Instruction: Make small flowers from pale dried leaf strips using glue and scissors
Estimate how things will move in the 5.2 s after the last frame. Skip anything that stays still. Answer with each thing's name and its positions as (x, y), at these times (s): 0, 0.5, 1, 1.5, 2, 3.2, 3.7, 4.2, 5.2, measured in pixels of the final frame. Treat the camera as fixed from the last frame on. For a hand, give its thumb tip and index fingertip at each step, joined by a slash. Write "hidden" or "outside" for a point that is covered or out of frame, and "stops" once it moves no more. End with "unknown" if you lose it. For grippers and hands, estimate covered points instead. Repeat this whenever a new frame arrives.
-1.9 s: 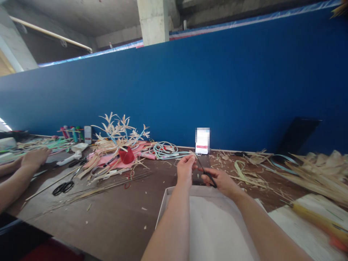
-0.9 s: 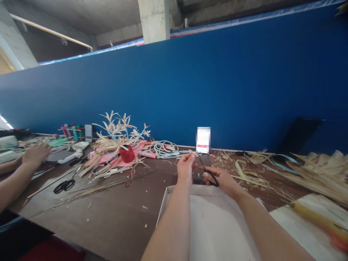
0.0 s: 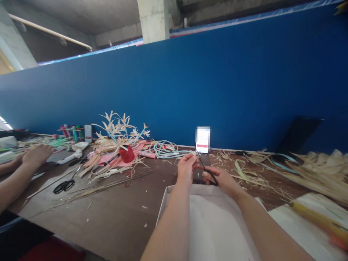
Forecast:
black-handled scissors: (206, 170) (206, 169) (216, 162) (227, 159) (219, 163) hidden hidden hidden (223, 159)
small pale leaf strip: (194, 153) (194, 154) (197, 156) (223, 226) stops
broad pale dried leaf: (259, 157) (259, 157) (259, 157) (259, 157) (259, 157) hidden (260, 155) (253, 124) (203, 145)
left hand: (197, 155)/(194, 155) (197, 156)/(196, 157) (198, 156)/(198, 156) (222, 198)/(218, 200) (218, 173)/(217, 179) (267, 155)/(265, 154) (250, 155)/(248, 153) (238, 129)/(239, 126) (195, 150)/(193, 146)
right hand: (204, 172)/(199, 167) (204, 173)/(199, 167) (213, 163)/(210, 159) (222, 159)/(217, 156) (216, 164)/(214, 158) unknown

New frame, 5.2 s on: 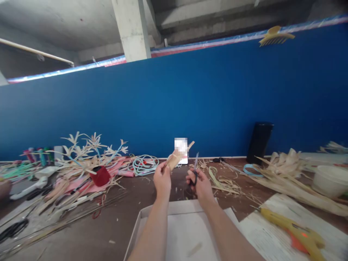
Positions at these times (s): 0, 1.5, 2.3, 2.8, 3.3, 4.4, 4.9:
black-handled scissors: (195, 170) (201, 174) (196, 172) (186, 180) (186, 181) stops
broad pale dried leaf: (176, 159) (190, 172) (179, 167) (171, 165) (171, 167) (171, 170) (174, 173)
left hand: (168, 165)/(167, 161) (162, 173)/(154, 162) (171, 168)/(173, 169) (164, 165)/(166, 165) (166, 166)/(167, 168) (169, 168)/(166, 178) (172, 172)/(169, 181)
right hand: (189, 171)/(190, 170) (194, 172)/(197, 169) (188, 174)/(189, 169) (180, 181)/(181, 172) (181, 186)/(181, 175) (185, 188)/(183, 180) (184, 186)/(183, 183)

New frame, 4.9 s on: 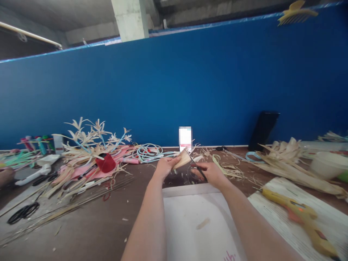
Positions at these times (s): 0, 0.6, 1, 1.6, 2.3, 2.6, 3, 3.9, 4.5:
black-handled scissors: (197, 166) (197, 166) (202, 166) (204, 162) (203, 163) (203, 163) (203, 163) (203, 162) (205, 161)
broad pale dried leaf: (183, 159) (184, 162) (185, 163) (166, 166) stops
narrow pale dried leaf piece: (198, 158) hidden hidden hidden hidden hidden hidden (168, 150) (152, 143)
left hand: (180, 158)/(176, 167) (182, 160)/(177, 168) (180, 159)/(177, 165) (194, 171)/(189, 169) (189, 170)/(181, 167) (182, 168)/(181, 168) (184, 157)/(184, 156) (162, 151)/(162, 151) (154, 151)/(154, 151)
right hand: (193, 170)/(191, 168) (193, 171)/(190, 168) (196, 165)/(195, 165) (199, 161)/(198, 159) (198, 163)/(197, 160) (197, 163)/(197, 161) (197, 162)/(197, 160) (197, 162)/(197, 160) (199, 161)/(199, 157)

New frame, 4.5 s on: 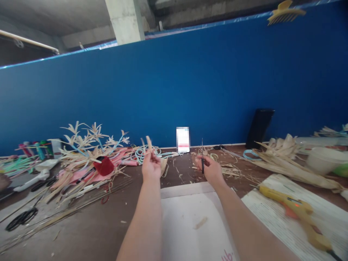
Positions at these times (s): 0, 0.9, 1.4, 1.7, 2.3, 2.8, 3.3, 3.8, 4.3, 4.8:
black-handled scissors: (203, 160) (207, 157) (213, 156) (207, 156) stops
narrow pale dried leaf piece: (149, 144) (196, 156) (206, 154) (201, 155) (198, 158) (197, 159) (196, 163) (192, 160) stops
left hand: (152, 152)/(152, 152) (193, 159)/(193, 162) (188, 162)/(187, 165) (190, 159)/(191, 156) (195, 162)/(194, 163) (195, 161)/(193, 162) (197, 164)/(194, 167) (187, 157)/(186, 162) (182, 154)/(183, 155) (196, 162)/(196, 157)
right hand: (196, 160)/(197, 157) (198, 158)/(200, 151) (205, 154)/(207, 151) (199, 158)/(201, 152) (198, 159)/(200, 153) (198, 159)/(201, 152) (200, 158)/(203, 152) (197, 160)/(199, 153) stops

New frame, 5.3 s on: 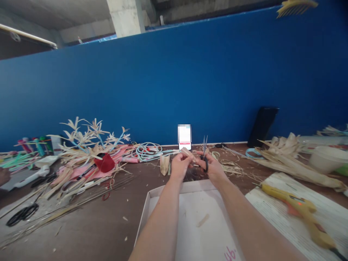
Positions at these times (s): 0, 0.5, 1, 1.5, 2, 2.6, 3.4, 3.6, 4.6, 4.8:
black-handled scissors: (204, 156) (204, 156) (192, 165) (191, 163) (192, 162) stops
narrow pale dried leaf piece: (189, 154) (189, 154) (177, 150) (178, 151) (177, 150) (181, 148) (185, 154) stops
left hand: (193, 156)/(191, 157) (193, 156)/(192, 158) (182, 150)/(181, 151) (183, 150)/(182, 152) (181, 150)/(181, 152) (183, 152)/(183, 152) (182, 157)/(184, 157) (181, 156)/(182, 157) (174, 151)/(174, 151) (178, 154)/(178, 154)
right hand: (197, 159)/(197, 153) (197, 159)/(197, 154) (188, 169)/(184, 162) (188, 168)/(185, 161) (188, 165)/(187, 162) stops

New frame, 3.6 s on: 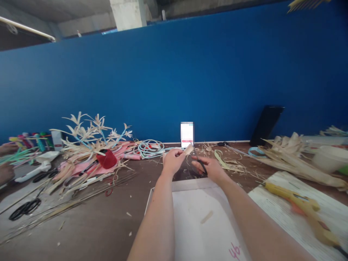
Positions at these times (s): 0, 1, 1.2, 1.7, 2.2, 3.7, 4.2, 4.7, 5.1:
narrow pale dried leaf piece: (188, 150) (184, 150) (186, 150) (182, 146) (183, 145) (183, 147) (185, 150) stops
left hand: (184, 153)/(185, 154) (178, 148)/(177, 149) (182, 151)/(181, 151) (185, 153)/(184, 152) (188, 152)/(187, 152) (187, 151)/(186, 152) (185, 150)/(186, 152) (187, 151)/(187, 154) (188, 152)/(188, 154)
right hand: (193, 162)/(191, 157) (193, 165)/(190, 160) (194, 163)/(192, 158) (193, 163)/(190, 158) (190, 167)/(188, 162) (190, 167)/(188, 164) stops

